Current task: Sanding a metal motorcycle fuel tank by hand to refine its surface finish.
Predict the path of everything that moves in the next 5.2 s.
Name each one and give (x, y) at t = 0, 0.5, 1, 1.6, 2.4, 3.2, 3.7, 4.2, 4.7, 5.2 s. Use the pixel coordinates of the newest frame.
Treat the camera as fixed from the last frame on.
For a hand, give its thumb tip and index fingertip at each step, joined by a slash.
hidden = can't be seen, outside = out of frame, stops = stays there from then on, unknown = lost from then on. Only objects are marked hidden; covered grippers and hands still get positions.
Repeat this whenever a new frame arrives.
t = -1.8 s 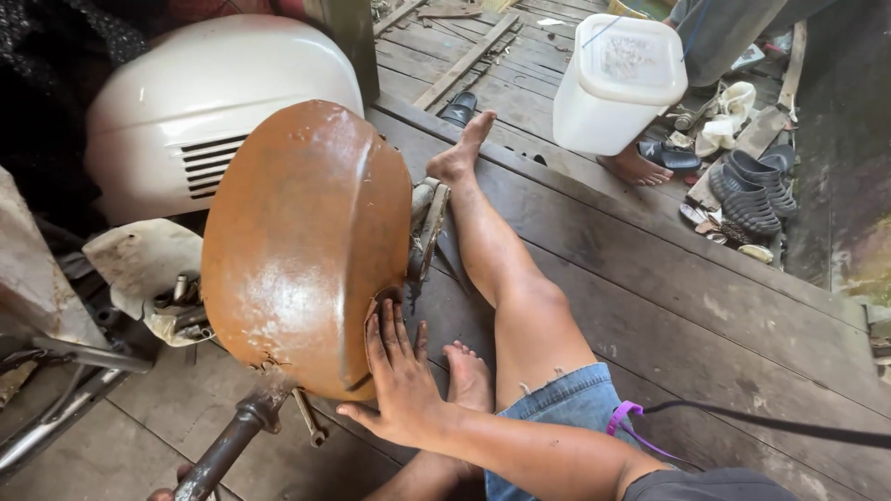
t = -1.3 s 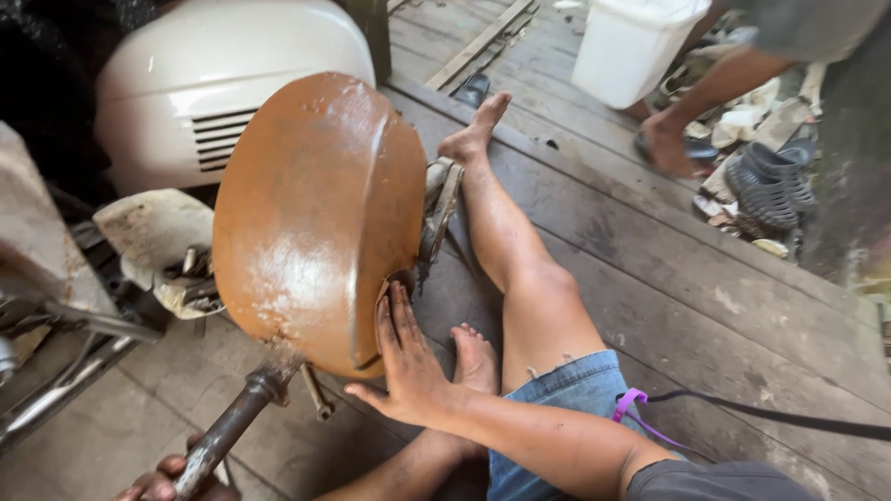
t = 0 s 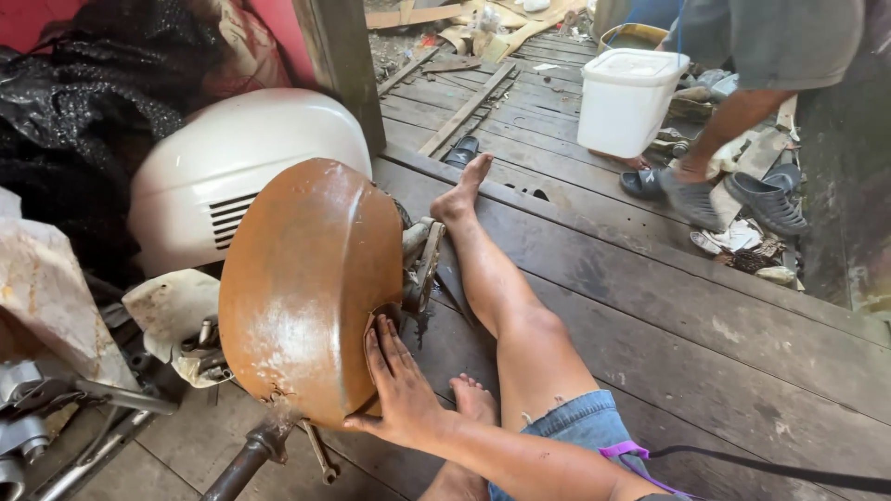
piece of sandpaper: (383, 317) (389, 309) (389, 324) (378, 288) (377, 315) (393, 357) (399, 296) (377, 342) (396, 279) (371, 319)
orange-brown metal tank-like shell on a steel fork tube: hidden hidden (315, 283) (303, 274) (308, 282) (314, 292) (297, 302) (302, 288) (309, 293) (296, 293)
right hand: (344, 421)/(370, 332) (344, 410)/(375, 323) (348, 426)/(375, 341) (346, 366)/(376, 292) (352, 399)/(369, 321) (355, 443)/(384, 352) (371, 362)/(392, 287) (356, 420)/(375, 330) (364, 356)/(389, 283) (352, 396)/(366, 316)

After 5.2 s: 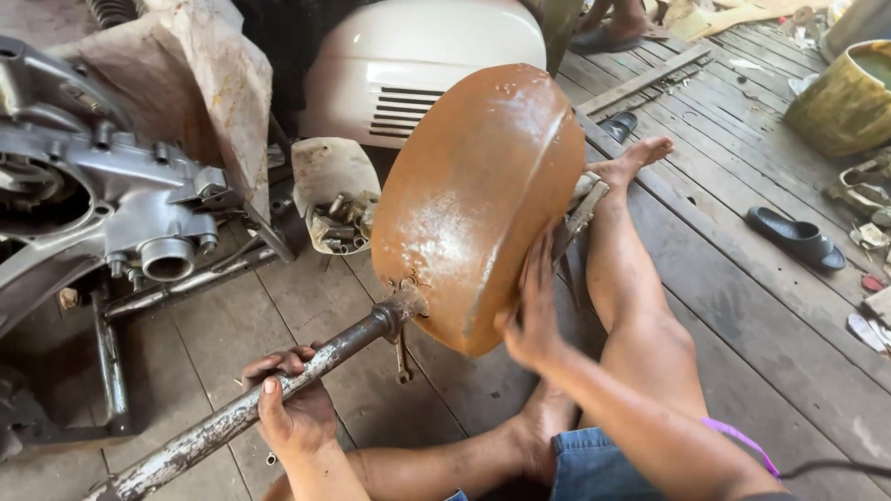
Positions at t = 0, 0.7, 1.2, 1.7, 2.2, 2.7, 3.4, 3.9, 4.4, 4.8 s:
piece of sandpaper: (539, 250) (559, 221) (531, 264) (533, 262) (555, 240) (537, 305) (564, 233) (588, 176) (573, 219) (555, 253)
orange-brown metal tank-like shell on a steel fork tube: (476, 206) (472, 198) (474, 199) (473, 200) (479, 194) (491, 206) (487, 199) (484, 195) (491, 191) (491, 192)
right hand: (500, 311)/(533, 246) (521, 277)/(553, 212) (492, 346)/(530, 267) (495, 350)/(528, 260) (512, 329)/(546, 246) (503, 386)/(524, 301) (511, 313)/(547, 240) (545, 244)/(572, 178) (528, 287)/(560, 220) (530, 331)/(566, 252)

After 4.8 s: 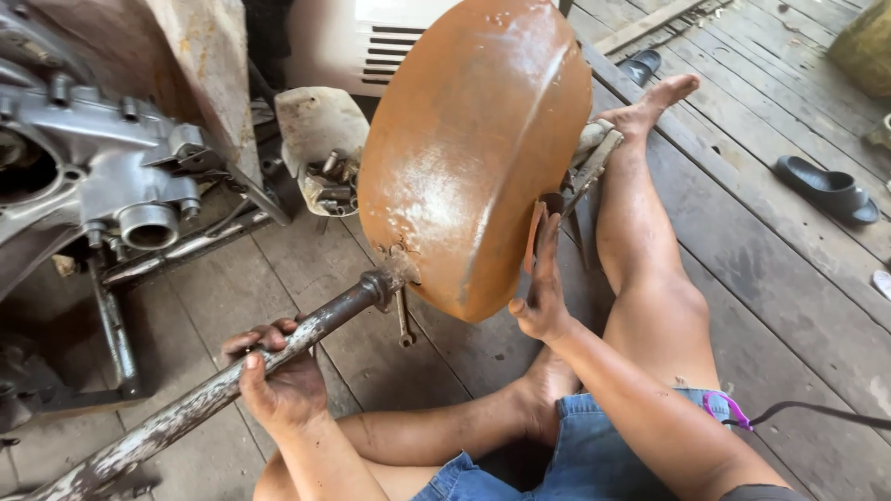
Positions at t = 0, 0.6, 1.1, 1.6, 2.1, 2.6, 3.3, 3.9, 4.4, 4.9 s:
piece of sandpaper: (542, 220) (532, 249) (574, 141) (581, 136) (551, 194) (563, 182) (571, 113) (539, 133) (522, 207) (505, 210)
right hand: (514, 303)/(554, 218) (490, 323)/(526, 243) (515, 229)/(559, 150) (526, 210)/(568, 134) (495, 263)/(543, 188) (525, 237)/(565, 155) (527, 179)/(567, 105) (492, 210)/(524, 130) (454, 317)/(508, 202) (448, 311)/(498, 200)

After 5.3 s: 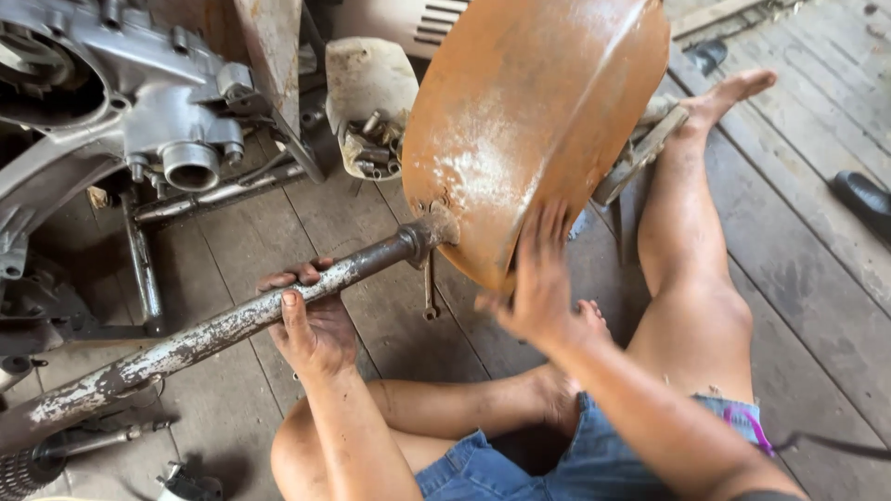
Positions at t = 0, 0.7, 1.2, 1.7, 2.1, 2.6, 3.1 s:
piece of sandpaper: (540, 230) (637, 59) (542, 253) (580, 201) (599, 185) (606, 217) (625, 181)
orange-brown metal tank-like shell on a steel fork tube: (530, 116) (529, 130) (531, 118) (545, 117) (538, 111) (552, 121) (540, 119)
left hand: (291, 295)/(287, 284) (295, 303)/(297, 302) (294, 296)/(293, 296) (299, 299)/(298, 298) (295, 297)/(296, 296) (300, 294)/(299, 292) (298, 300)/(294, 297)
right hand: (477, 301)/(532, 206) (594, 130)/(625, 46) (490, 325)/(538, 242) (520, 282)/(579, 188) (527, 247)/(593, 174) (558, 263)/(598, 184) (569, 225)/(607, 157)

